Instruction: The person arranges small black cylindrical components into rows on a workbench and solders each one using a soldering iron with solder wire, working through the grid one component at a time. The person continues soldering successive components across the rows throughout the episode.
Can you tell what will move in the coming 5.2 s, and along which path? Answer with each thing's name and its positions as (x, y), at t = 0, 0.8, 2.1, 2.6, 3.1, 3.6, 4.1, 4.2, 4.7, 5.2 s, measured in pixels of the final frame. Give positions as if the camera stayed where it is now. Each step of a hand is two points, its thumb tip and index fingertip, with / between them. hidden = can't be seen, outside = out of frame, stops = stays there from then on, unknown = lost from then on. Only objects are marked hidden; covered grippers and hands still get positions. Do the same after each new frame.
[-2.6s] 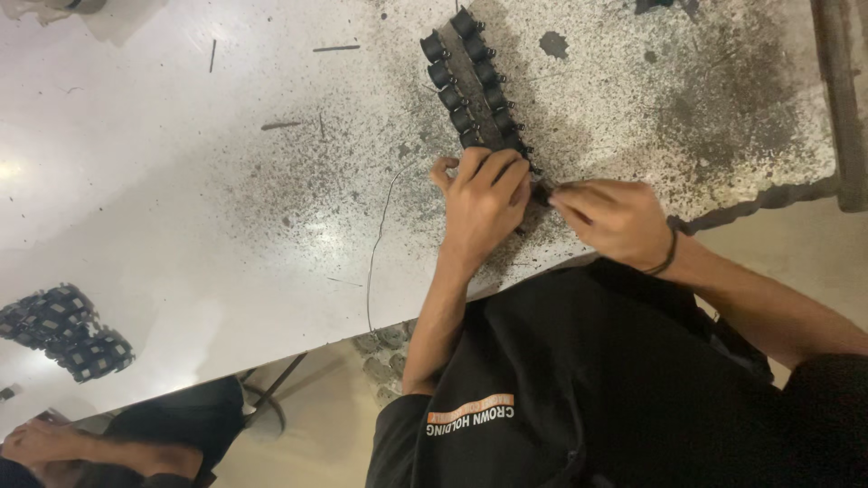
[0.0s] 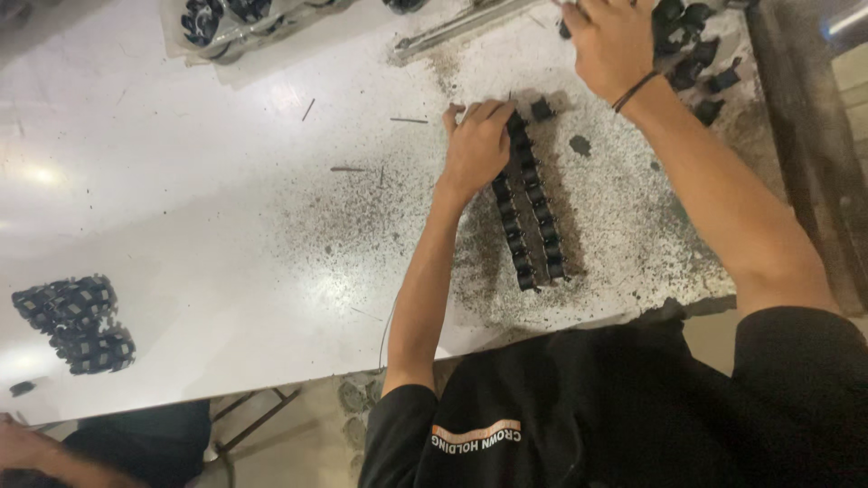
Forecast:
black cylindrical component: hidden hidden hidden (661, 77) (586, 156) hidden hidden hidden hidden hidden
black cylindrical component: hidden hidden hidden hidden hidden (598, 186) (577, 190) (577, 188) hidden hidden
left hand: (502, 128)/(515, 103) (542, 107)/(548, 91) (549, 137)/(563, 103) (557, 152)/(577, 110) (562, 155)/(574, 116) (567, 178)/(579, 107) (570, 182)/(579, 111) (572, 180)/(581, 108) (576, 198)/(597, 106) (576, 201)/(596, 114)
right hand: (579, 23)/(565, 7) (570, 132)/(566, 113) (606, 157)/(608, 149) (646, 119)/(656, 97) (586, 150)/(595, 151) (607, 200)/(609, 196) (584, 196)/(598, 201) (586, 191)/(605, 199) (615, 215)/(611, 209) (593, 216)/(607, 221)

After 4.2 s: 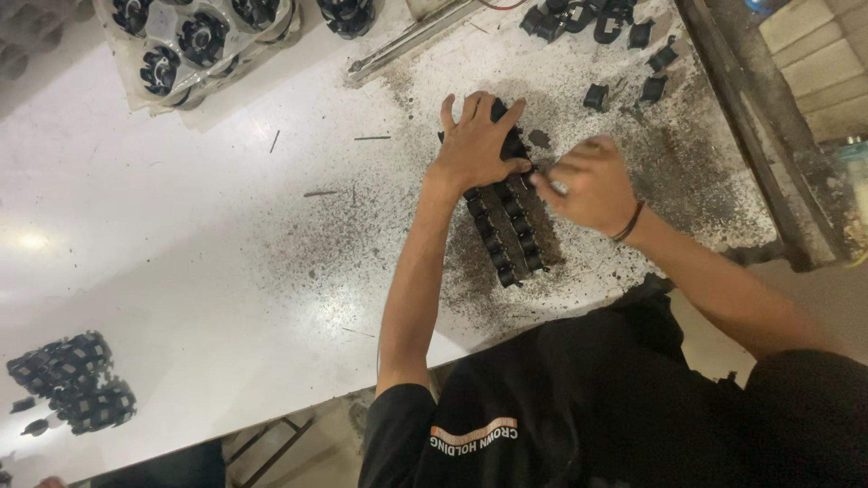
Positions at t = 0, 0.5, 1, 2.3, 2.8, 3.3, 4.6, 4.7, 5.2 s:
black cylindrical component: (532, 179) hidden hidden hidden (546, 194) stops
black cylindrical component: hidden (561, 194) (547, 197) (553, 213) stops
black cylindrical component: hidden hidden hidden (663, 64) (560, 230) hidden (558, 230) stops
black cylindrical component: hidden hidden hidden hidden hidden (618, 97) (562, 247) stops
black cylindrical component: hidden hidden hidden hidden hidden hidden hidden (587, 70) (524, 94)
left hand: (527, 171)/(521, 100) (534, 189)/(535, 96) (536, 191)/(537, 103) (546, 205)/(542, 107) (550, 220)/(550, 216) (559, 245)/(557, 236) (541, 201)/(547, 196) (521, 145)/(526, 137) (511, 98)/(517, 78)
right hand: (543, 181)/(563, 185) (576, 199)/(570, 194) (552, 203)/(568, 206) (659, 73)/(672, 67) (565, 245)/(573, 239) (613, 100)/(622, 73) (608, 56)/(606, 59) (599, 70)/(595, 69) (555, 34)/(544, 20)

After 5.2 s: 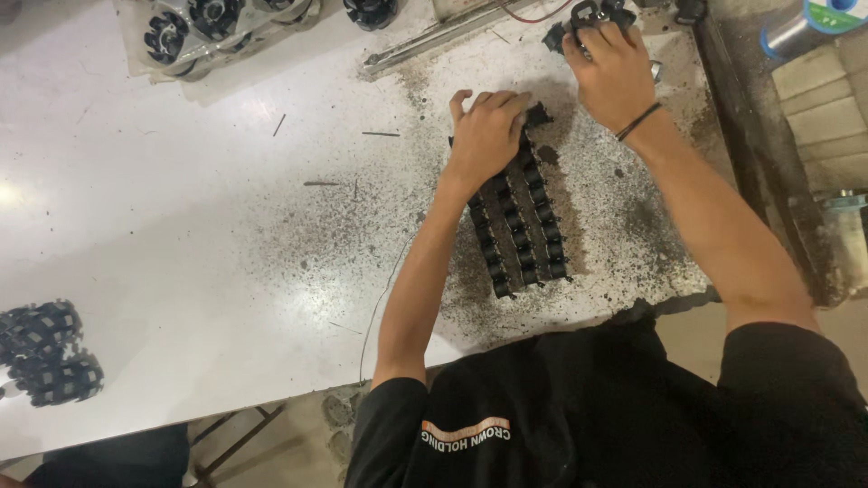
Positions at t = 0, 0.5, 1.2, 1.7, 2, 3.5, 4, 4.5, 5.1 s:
black cylindrical component: (572, 38) (566, 129) (548, 129) (544, 125) (544, 128) hidden hidden hidden hidden
black cylindrical component: hidden hidden hidden (576, 43) (588, 121) hidden hidden hidden hidden
black cylindrical component: hidden hidden hidden hidden hidden (611, 69) (577, 183) hidden hidden
black cylindrical component: hidden hidden hidden hidden hidden hidden hidden (612, 130) (578, 204)
left hand: (522, 118)/(530, 98) (540, 112)/(550, 90) (543, 112)/(555, 93) (548, 135)/(559, 101) (546, 140)/(558, 109) (562, 183)/(568, 107) (559, 184)/(570, 110) (563, 205)/(580, 113) (562, 203)/(578, 116)
right hand: (574, 60)/(564, 45) (583, 141)/(580, 127) (551, 142)/(565, 143) (564, 37)/(592, 31) (577, 102)/(576, 108) (600, 57)/(616, 37) (580, 151)/(594, 155) (609, 123)/(607, 115) (591, 170)/(605, 177)

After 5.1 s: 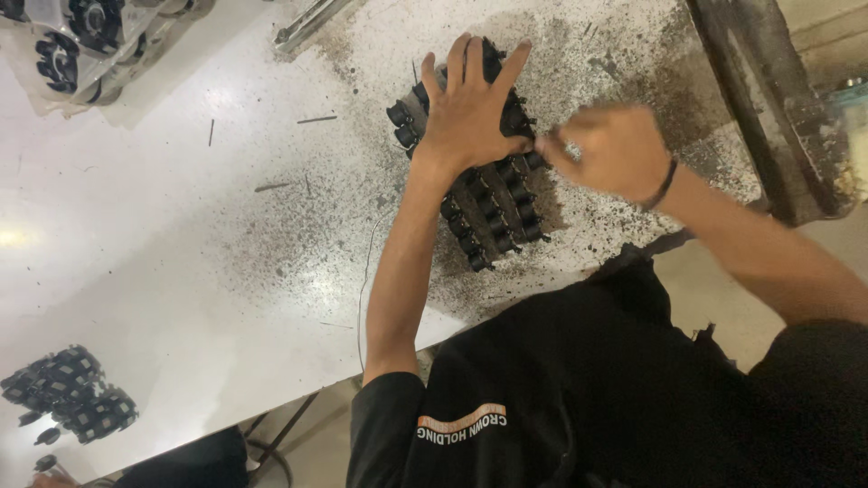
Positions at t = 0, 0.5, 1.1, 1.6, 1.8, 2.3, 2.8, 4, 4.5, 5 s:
length of solder wire: (366, 271) (366, 271) (366, 271) (366, 271) (366, 271) (366, 271) (366, 271) (362, 341) (434, 265) (582, 272)
black cylindrical component: hidden (603, 93) (550, 187) stops
black cylindrical component: hidden hidden hidden hidden (585, 116) (579, 210) (558, 208) stops
black cylindrical component: hidden hidden hidden hidden (610, 67) (610, 67) (602, 80) (568, 227) stops
left hand: (525, 152)/(522, 47) (540, 171)/(534, 51) (540, 169)/(533, 54) (545, 167)/(529, 56) (550, 177)/(535, 109) (551, 194)/(552, 186) (547, 214)/(551, 201) (369, 233)/(371, 230) (422, 269)/(435, 262) (589, 275)/(599, 275)
right hand: (544, 113)/(563, 116) (586, 118)/(597, 87) (548, 133)/(558, 133) unknown

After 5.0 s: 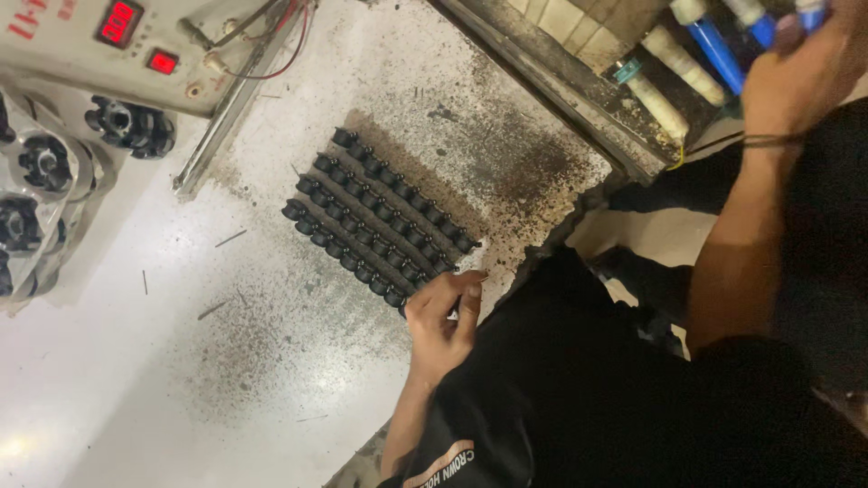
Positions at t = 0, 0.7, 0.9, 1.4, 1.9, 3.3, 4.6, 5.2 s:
blue soldering iron: (810, 14) (500, 209) (531, 213) (583, 211) (723, 162) (613, 254) (586, 265) (587, 244)
length of solder wire: (461, 285) (510, 225) (556, 234) (567, 253) (467, 310) (392, 352) (397, 352) (389, 351)
left hand: (473, 284)/(481, 281) (516, 231)/(521, 221) (551, 243)/(553, 228) (557, 258)/(569, 250) (460, 303)/(467, 299) (456, 272)/(456, 251) (463, 274)/(461, 251) (440, 275)/(433, 247)
right hand: (802, 1)/outside (531, 278)/(525, 259) (536, 277)/(523, 213) (652, 188)/(579, 180) (800, 167)/(704, 154) (587, 256)/(583, 239) (559, 272)/(566, 247) (566, 249)/(576, 223)

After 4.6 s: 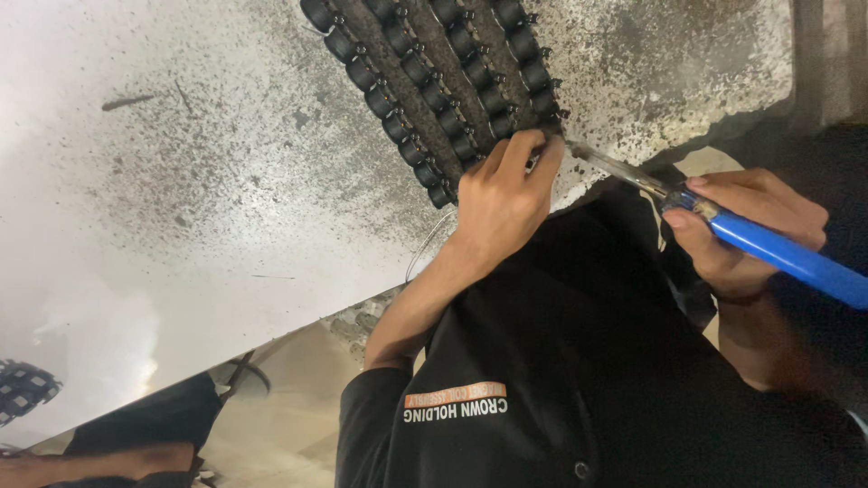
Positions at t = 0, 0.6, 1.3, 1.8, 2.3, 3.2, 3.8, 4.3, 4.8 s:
blue soldering iron: (712, 220) (734, 196) (736, 147) hidden hidden (675, 150) (806, 14) (823, 68) (785, 59)
length of solder wire: (427, 244) (427, 245) (456, 196) (457, 169) (458, 142) (435, 210) (401, 310) (382, 372) (325, 142)
left hand: (538, 171)/(556, 142) (515, 164)/(533, 126) (563, 121)/(576, 94) (518, 75)/(531, 30) (547, 46)/(549, 28) (541, 93)/(547, 73) (307, 246)/(342, 263) (287, 354)/(218, 316) (330, 206)/(351, 224)
right hand: (670, 214)/(695, 186) (697, 190)/(738, 163) (688, 138)/(711, 112) unknown

